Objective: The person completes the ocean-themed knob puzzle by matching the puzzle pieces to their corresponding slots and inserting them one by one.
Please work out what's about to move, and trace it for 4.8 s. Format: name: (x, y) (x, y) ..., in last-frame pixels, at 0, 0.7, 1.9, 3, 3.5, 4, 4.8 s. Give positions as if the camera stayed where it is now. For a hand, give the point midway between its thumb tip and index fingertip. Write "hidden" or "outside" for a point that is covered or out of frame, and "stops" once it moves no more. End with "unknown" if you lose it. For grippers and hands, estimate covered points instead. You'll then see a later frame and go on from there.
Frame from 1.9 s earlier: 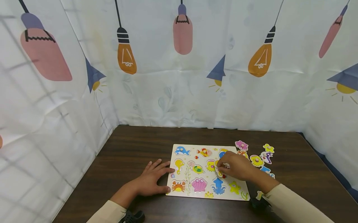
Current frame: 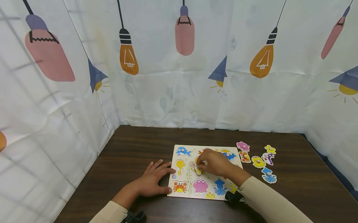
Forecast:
yellow seahorse puzzle piece: (198, 166) (190, 167) (180, 166) stops
right hand: (192, 170) (184, 169) (174, 169) (179, 172) (197, 174) (211, 177) (234, 180)

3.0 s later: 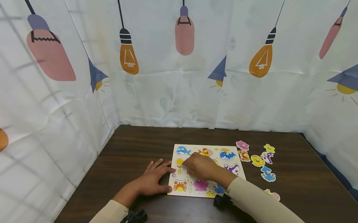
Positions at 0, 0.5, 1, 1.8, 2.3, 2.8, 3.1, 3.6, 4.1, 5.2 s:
green turtle puzzle piece: (271, 195) (271, 195) (271, 195) (271, 195) (271, 195) (271, 195) (271, 195) (267, 196) (264, 193) (246, 174)
right hand: (179, 171) (197, 173) (211, 175) (233, 179) (243, 182) (251, 187) (256, 194) (261, 197) (260, 196) (244, 181)

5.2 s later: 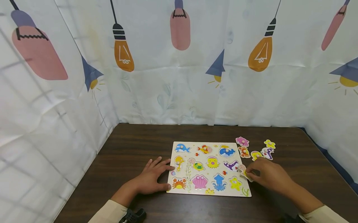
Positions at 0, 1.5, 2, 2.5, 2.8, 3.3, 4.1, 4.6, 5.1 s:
green turtle puzzle piece: (244, 172) (224, 168) (216, 166) (212, 164) (210, 165) (205, 165) (199, 164) (196, 165) (196, 164)
right hand: (244, 178) (219, 172) (213, 170) (208, 170) (206, 170) (201, 169) (196, 169) (192, 168) (190, 169)

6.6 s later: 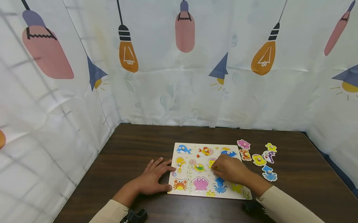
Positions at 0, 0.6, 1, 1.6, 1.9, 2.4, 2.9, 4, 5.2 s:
round yellow sea creature puzzle piece: (259, 160) (259, 160) (259, 160) (259, 160) (259, 160) (259, 160) (258, 162) (245, 166) (229, 166)
right hand: (207, 174) (220, 175) (230, 173) (244, 169) (249, 167) (254, 165) (254, 165) (240, 169) (222, 169)

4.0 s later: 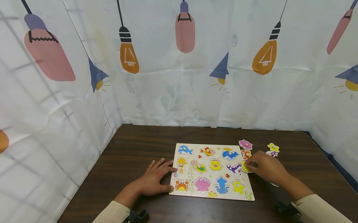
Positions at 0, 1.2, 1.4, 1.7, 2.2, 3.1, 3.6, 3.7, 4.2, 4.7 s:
round yellow sea creature puzzle piece: (247, 167) (230, 166) (227, 167) (224, 166) (217, 165) stops
right hand: (242, 170) (224, 170) (222, 170) (219, 169) (214, 169) (209, 168) (216, 169) (218, 169) (226, 171) (240, 172)

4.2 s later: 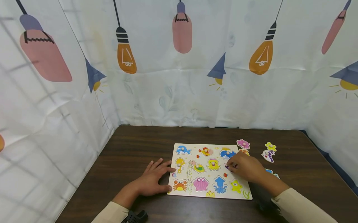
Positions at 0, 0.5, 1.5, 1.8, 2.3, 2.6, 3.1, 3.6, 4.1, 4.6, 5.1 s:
purple shark puzzle piece: hidden hidden (268, 156) (268, 156) (265, 157) (261, 157) (254, 161) (246, 165) (241, 167) (237, 168) (232, 169)
right hand: (224, 171) (238, 171) (261, 158) (262, 157) (260, 161) (258, 163) (252, 166) (246, 169) (241, 172) (236, 174) (231, 174)

